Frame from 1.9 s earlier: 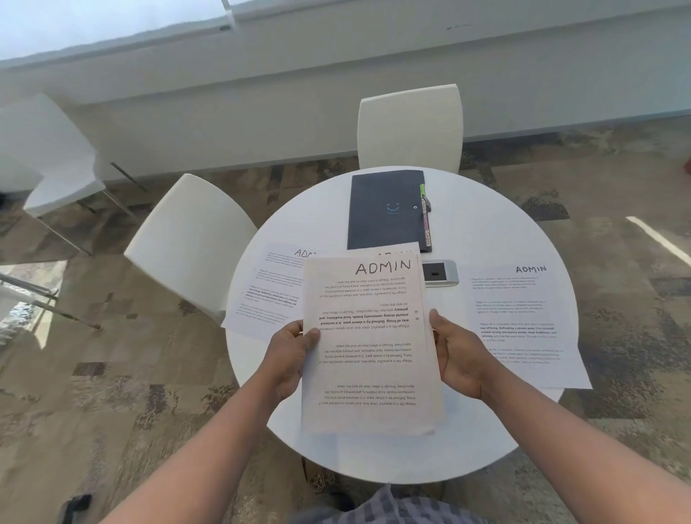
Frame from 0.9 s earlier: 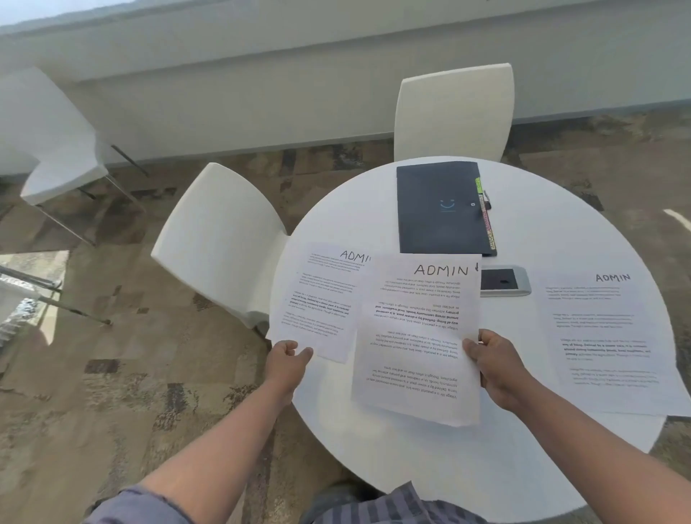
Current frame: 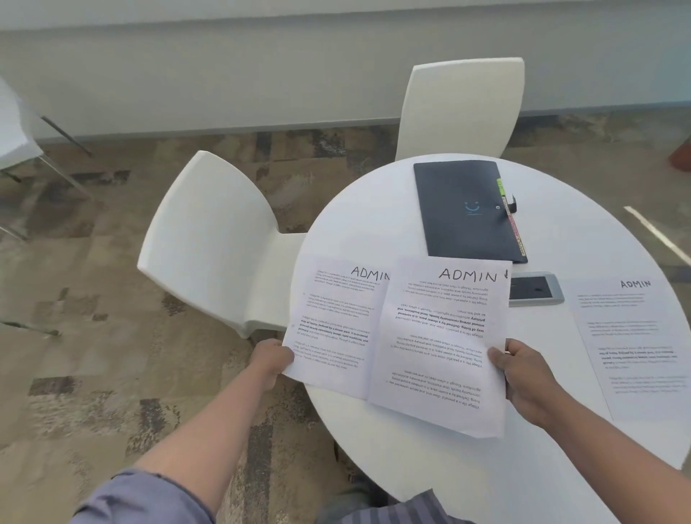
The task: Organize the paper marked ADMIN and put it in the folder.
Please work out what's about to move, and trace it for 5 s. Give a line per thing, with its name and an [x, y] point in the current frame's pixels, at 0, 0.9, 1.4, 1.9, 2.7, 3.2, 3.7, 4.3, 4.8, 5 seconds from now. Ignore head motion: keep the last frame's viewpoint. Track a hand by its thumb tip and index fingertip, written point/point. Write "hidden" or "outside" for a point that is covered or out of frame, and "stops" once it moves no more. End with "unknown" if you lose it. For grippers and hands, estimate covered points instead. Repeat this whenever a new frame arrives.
stack of ADMIN papers: [442, 342] [562, 357] [605, 364] [536, 338] [577, 351] [603, 394] [575, 405] [574, 399] [576, 394] [573, 388]
ADMIN paper sheet: [338, 324] [464, 267] [535, 330] [508, 329] hidden hidden hidden hidden hidden hidden
ADMIN paper sheet: [639, 346] [639, 346] [639, 346] [639, 346] [639, 346] [639, 346] [639, 346] [622, 343] [660, 326] [654, 324]
left hand: [284, 361]/[289, 356] [419, 327]/[429, 318] [478, 372]/[480, 360] [460, 371]/[452, 361] [537, 357]/[522, 338] [559, 389]/[551, 377] [539, 404]/[540, 395] [543, 401]/[543, 392] [545, 398]/[544, 386] [541, 395]/[540, 382]
right hand: [492, 353]/[481, 348] [616, 363]/[605, 355] [635, 352]/[615, 341] [586, 342]/[573, 329] [650, 356]/[627, 339] [662, 387]/[646, 373] outside [686, 411]/[690, 406] outside outside

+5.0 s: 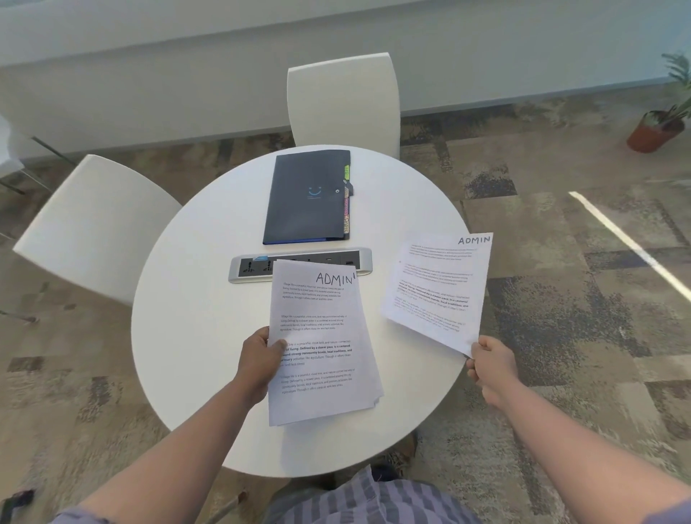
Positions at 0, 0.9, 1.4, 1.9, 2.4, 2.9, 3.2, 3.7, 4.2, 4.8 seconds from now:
stack of ADMIN papers: [321, 341] [325, 298] [315, 278] [315, 313] [322, 320] [327, 323] [306, 297] [279, 284] [269, 280] [269, 302]
ADMIN paper sheet: [441, 291] [322, 289] hidden hidden hidden hidden hidden hidden hidden hidden
left hand: [282, 345]/[288, 335] [282, 315]/[289, 306] [276, 296]/[280, 287] [265, 325]/[277, 304] [274, 339]/[285, 310] [290, 334]/[296, 323] [269, 311]/[275, 300] [254, 314]/[250, 299] [210, 305]/[202, 290] [203, 310]/[209, 301]
right hand: [478, 348]/[472, 340] [376, 327]/[384, 306] [365, 305]/[358, 293] [356, 318]/[349, 309] [361, 327]/[349, 317] [364, 327]/[352, 318] [361, 308]/[356, 303] [331, 327]/[326, 311] [338, 299]/[327, 289] [328, 324]/[322, 314]

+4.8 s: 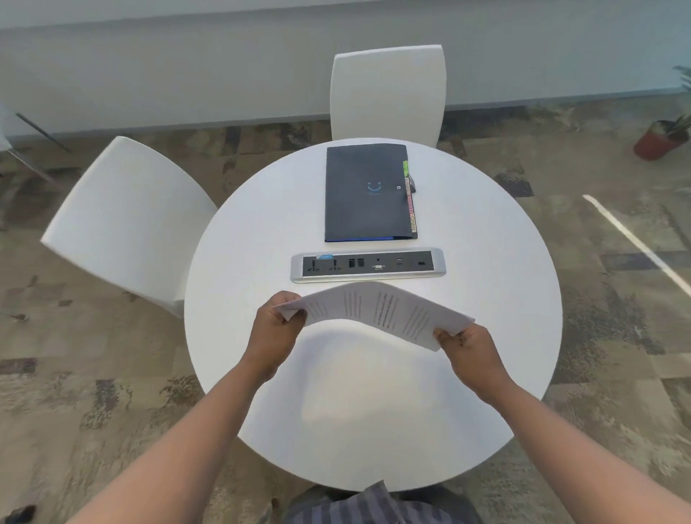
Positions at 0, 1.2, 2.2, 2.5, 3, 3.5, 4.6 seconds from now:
stack of ADMIN papers: [373, 307] [361, 340] [405, 311] [449, 278] [481, 232] [486, 233] [484, 241]
left hand: [299, 315]/[306, 305] [295, 346]/[305, 340] [356, 267]/[364, 268] [389, 232]/[380, 215] [410, 231]/[383, 206] [417, 228]/[382, 203] [401, 221]/[391, 214]
right hand: [439, 331]/[430, 320] [419, 370]/[405, 355] [449, 295]/[437, 296] [491, 272]/[481, 272] [514, 240]/[508, 237] [518, 242]/[511, 239] [516, 249]/[509, 245]

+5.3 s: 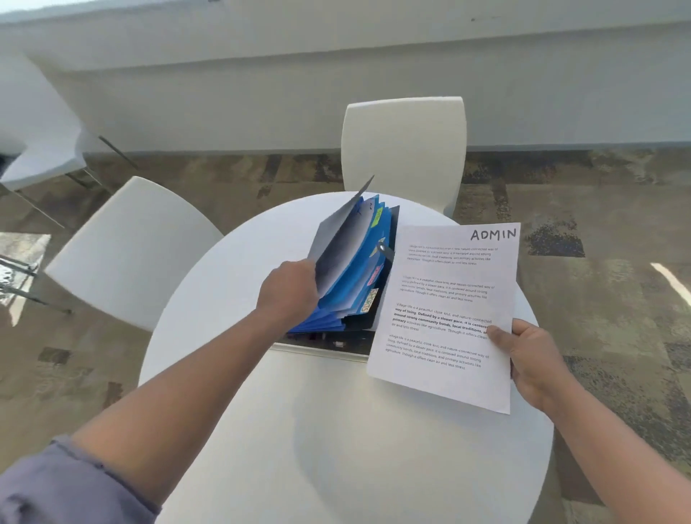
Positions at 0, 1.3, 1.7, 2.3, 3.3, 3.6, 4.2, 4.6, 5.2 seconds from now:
stack of ADMIN papers: [448, 313] [337, 341] [290, 336] [241, 353] [237, 355] [237, 355] hidden hidden hidden
black expanding folder with smiley: [348, 270] [228, 363] [229, 365] [228, 361] [239, 359] [242, 357] [235, 355] [238, 366] [237, 365]
left hand: [301, 277]/[303, 283] [198, 396]/[198, 406] [196, 404]/[188, 425] [204, 399]/[202, 417] [193, 396]/[183, 416] [187, 398]/[175, 419] [198, 414]/[211, 380] [188, 396]/[213, 366] [182, 385]/[215, 392]
right hand: [488, 331]/[479, 324] [372, 368]/[364, 357] [329, 358]/[313, 350] [269, 348]/[260, 361] [256, 357]/[271, 325] [262, 343]/[273, 314] [271, 329]/[261, 335] [251, 339]/[238, 343] [259, 348]/[227, 345]

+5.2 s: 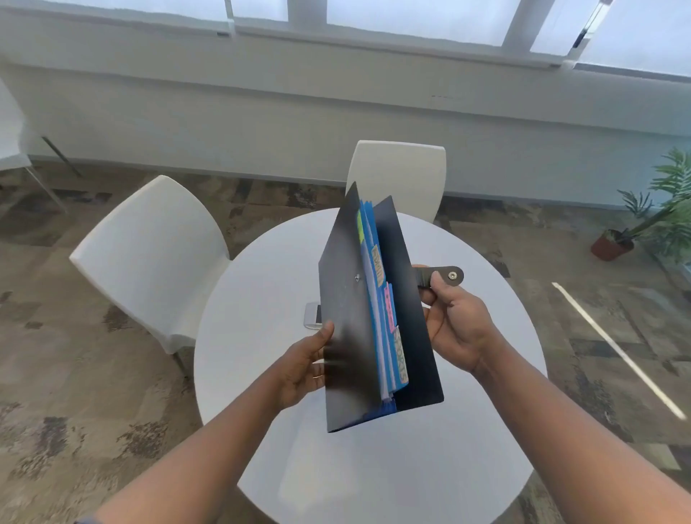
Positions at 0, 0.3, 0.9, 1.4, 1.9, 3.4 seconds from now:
black expanding folder with smiley: [373, 311] [383, 319] [423, 324] [428, 332] [428, 339] [390, 409]
left hand: [335, 325]/[344, 339] [332, 330]/[330, 320] [369, 327]/[362, 307] [380, 339]/[370, 312] [382, 345]/[373, 320] [346, 416]/[348, 401]
right hand: [435, 276]/[408, 277] [461, 287]/[435, 288] [505, 299]/[481, 301] [484, 325]/[473, 318] [480, 330]/[473, 321] [426, 412]/[421, 402]

